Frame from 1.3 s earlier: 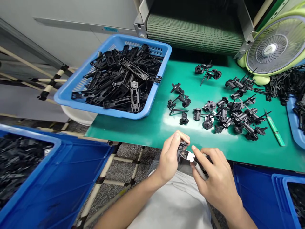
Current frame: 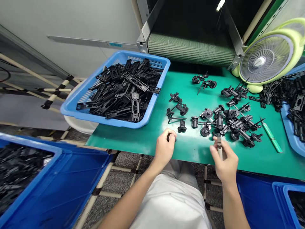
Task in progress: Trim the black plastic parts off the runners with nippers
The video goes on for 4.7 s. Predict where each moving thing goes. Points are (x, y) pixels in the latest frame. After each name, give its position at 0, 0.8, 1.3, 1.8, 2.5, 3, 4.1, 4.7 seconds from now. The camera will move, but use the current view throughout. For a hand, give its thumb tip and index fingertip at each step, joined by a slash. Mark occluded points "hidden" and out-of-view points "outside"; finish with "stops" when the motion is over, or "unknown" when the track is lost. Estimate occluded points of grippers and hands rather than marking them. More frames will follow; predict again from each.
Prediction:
metal nippers: (219, 146) (218, 147) (217, 148) (211, 146) (200, 170) (200, 166) (191, 141) (230, 140)
black cylindrical plastic part: (170, 137) outside hidden hidden hidden hidden hidden hidden
thin black plastic runner: (175, 120) (175, 120) (175, 120) (171, 115) (193, 134) (199, 145) (190, 132) (200, 138)
black plastic disc: (182, 127) hidden hidden hidden (183, 145) (185, 150) (176, 133) hidden
left hand: (176, 133)/(177, 138) outside (153, 146)/(154, 138) (175, 113)/(172, 108) (185, 141)/(182, 142) (185, 150)/(187, 150) (177, 133)/(177, 133) (249, 163)/(247, 171)

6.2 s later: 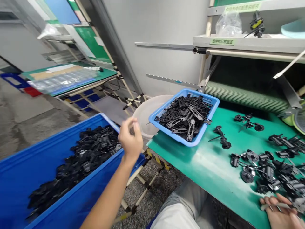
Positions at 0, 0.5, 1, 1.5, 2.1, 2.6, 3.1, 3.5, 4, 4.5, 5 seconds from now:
metal nippers: hidden (289, 202) (290, 204) (290, 203) (291, 202) (292, 203) (250, 206) (253, 213) (255, 216) (253, 195) (255, 203)
thin black plastic runner: (220, 137) (220, 133) (228, 155) (218, 155) (223, 155) (216, 151) (218, 154) stops
black cylindrical plastic part: hidden hidden (245, 157) (224, 146) (240, 157) (237, 169) (233, 185) (235, 190) (237, 192) (238, 178) (235, 172)
black cylindrical plastic part: hidden hidden (217, 157) (203, 152) (216, 145) (208, 144) (223, 193) (224, 196) (226, 196) (228, 183) (229, 180)
black plastic disc: hidden hidden (228, 166) (211, 158) (219, 162) (212, 159) (210, 157) stops
black plastic disc: hidden hidden (224, 145) (225, 146) (226, 147) (221, 145) (226, 152) stops
left hand: (138, 127)/(137, 120) (229, 140)/(215, 124) (224, 151)/(220, 154) (208, 151)/(207, 153) (221, 149)/(215, 143) (213, 147)/(210, 142) (233, 178)/(230, 171) (235, 184)/(236, 179) (237, 185)/(235, 179) (240, 175)/(236, 170) (231, 162)/(228, 173)

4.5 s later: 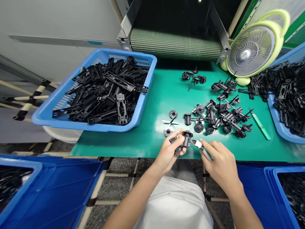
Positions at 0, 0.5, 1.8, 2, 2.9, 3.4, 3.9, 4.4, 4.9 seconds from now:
metal nippers: (200, 146) (201, 153) (200, 172) (200, 171) (221, 139) (222, 142) (223, 145) (208, 143) (194, 164)
thin black plastic runner: (171, 123) (171, 123) (171, 123) (171, 123) (171, 123) (171, 123) (171, 123) (169, 124) (195, 149)
black cylindrical plastic part: (186, 139) (181, 137) (181, 137) (181, 137) (180, 135) (88, 190) hidden hidden hidden
black cylindrical plastic part: (178, 149) (176, 147) (184, 170) (185, 170) (174, 144) hidden hidden hidden hidden
black plastic disc: (168, 132) (168, 132) (168, 132) (168, 132) (168, 132) (168, 132) (168, 132) (160, 130) (180, 150)
black plastic disc: (173, 114) (173, 114) (173, 114) (173, 114) (173, 114) (173, 114) (173, 114) (177, 119) (206, 147)
left hand: (186, 137)/(185, 133) (174, 131)/(176, 141) (189, 143)/(189, 162) (191, 142)/(190, 162) (185, 138)/(178, 142) (93, 184)/(102, 171) (35, 202)/(34, 189) (168, 129)/(164, 127) (176, 151)/(182, 146)
right hand: (204, 151)/(200, 142) (201, 154)/(198, 142) (205, 175)/(197, 159) (203, 176)/(198, 159) (214, 140)/(214, 134) unknown

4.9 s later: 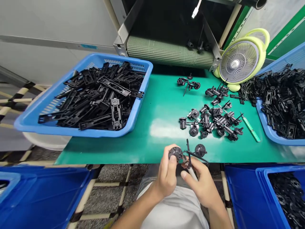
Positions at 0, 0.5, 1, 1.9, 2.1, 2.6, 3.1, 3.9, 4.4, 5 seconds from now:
metal nippers: (189, 167) (190, 165) (189, 159) (189, 160) (190, 160) (182, 149) (203, 141) (193, 165) (191, 169) (189, 167)
thin black plastic runner: (190, 153) (191, 151) (186, 143) (187, 145) (186, 144) (179, 134) (170, 132) (168, 132) (190, 154) (188, 150)
black plastic disc: (175, 154) (179, 153) (174, 146) (175, 153) (175, 151) (169, 144) (154, 149) (157, 152) (164, 165) (164, 161)
black plastic disc: (200, 150) (202, 148) (197, 141) (199, 140) (198, 138) (192, 132) (181, 132) (168, 148) (176, 164) (174, 157)
left hand: (171, 155)/(177, 150) (173, 153)/(180, 144) (178, 148)/(175, 151) (175, 148)/(172, 165) (175, 147)/(172, 164) (168, 140)/(171, 152) (151, 151)/(151, 143) (168, 147)/(170, 146) (175, 162)/(180, 164) (173, 157)/(177, 161)
right hand: (182, 173)/(177, 162) (185, 169)/(181, 170) (184, 164)/(180, 157) (179, 173)/(185, 171) (180, 172)/(186, 169) (176, 156)/(179, 158) (203, 147)/(195, 143) (188, 170)/(183, 163) (183, 174)/(181, 173) (180, 173)/(185, 175)

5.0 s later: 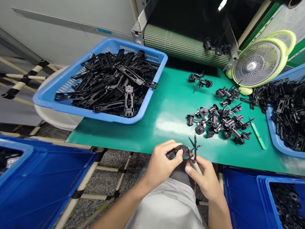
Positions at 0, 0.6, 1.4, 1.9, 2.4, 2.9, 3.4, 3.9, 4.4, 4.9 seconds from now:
metal nippers: (194, 163) (181, 135) (220, 135) (222, 138) (222, 140) (222, 139) (222, 139) (225, 139) (222, 138) (207, 134)
thin black plastic runner: (195, 146) (175, 124) (191, 120) (191, 120) (186, 125) outside hidden hidden hidden hidden
black plastic disc: (171, 154) (158, 133) (196, 140) hidden hidden hidden hidden hidden hidden hidden
black plastic disc: (182, 151) (167, 129) (204, 154) hidden hidden hidden hidden hidden hidden hidden
black runner with cylinders and two discs: (200, 121) (200, 121) (200, 121) (200, 121) (200, 121) (200, 121) (200, 121) (199, 122) (176, 120) (164, 130)
black runner with cylinders and one disc: hidden hidden hidden hidden hidden hidden hidden (217, 117) (185, 115) (176, 121)
left hand: (180, 151)/(184, 156) (166, 128)/(168, 130) (196, 127)/(200, 137) (302, 211)/(298, 186) (186, 127)/(186, 130) outside/(20, 137) outside (194, 125)/(193, 117) (169, 115)/(164, 115) (170, 136)/(163, 132)
right hand: (185, 168)/(189, 171) (176, 141)/(180, 143) (219, 139)/(211, 134) (230, 139)/(221, 133) (226, 142)/(219, 135) unknown

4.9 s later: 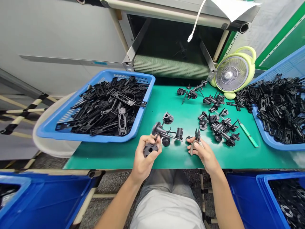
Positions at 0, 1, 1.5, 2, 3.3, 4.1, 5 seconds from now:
metal nippers: (197, 141) (215, 155) (239, 153) (232, 155) (227, 146) (194, 179) (191, 177)
black runner with cylinders and two discs: (155, 143) (196, 159) (197, 144) (201, 146) (195, 153) (182, 162) (176, 164)
left hand: (159, 148)/(154, 145) (186, 157)/(191, 146) (184, 139)/(185, 144) (193, 139)/(190, 145) (192, 152)/(190, 147) (180, 167)/(180, 163) (176, 166)/(177, 163)
right hand: (195, 143)/(190, 142) (205, 157)/(207, 151) (233, 157)/(227, 147) (229, 158)/(225, 151) (227, 150)/(222, 143) (196, 180)/(190, 162) (198, 178)/(188, 165)

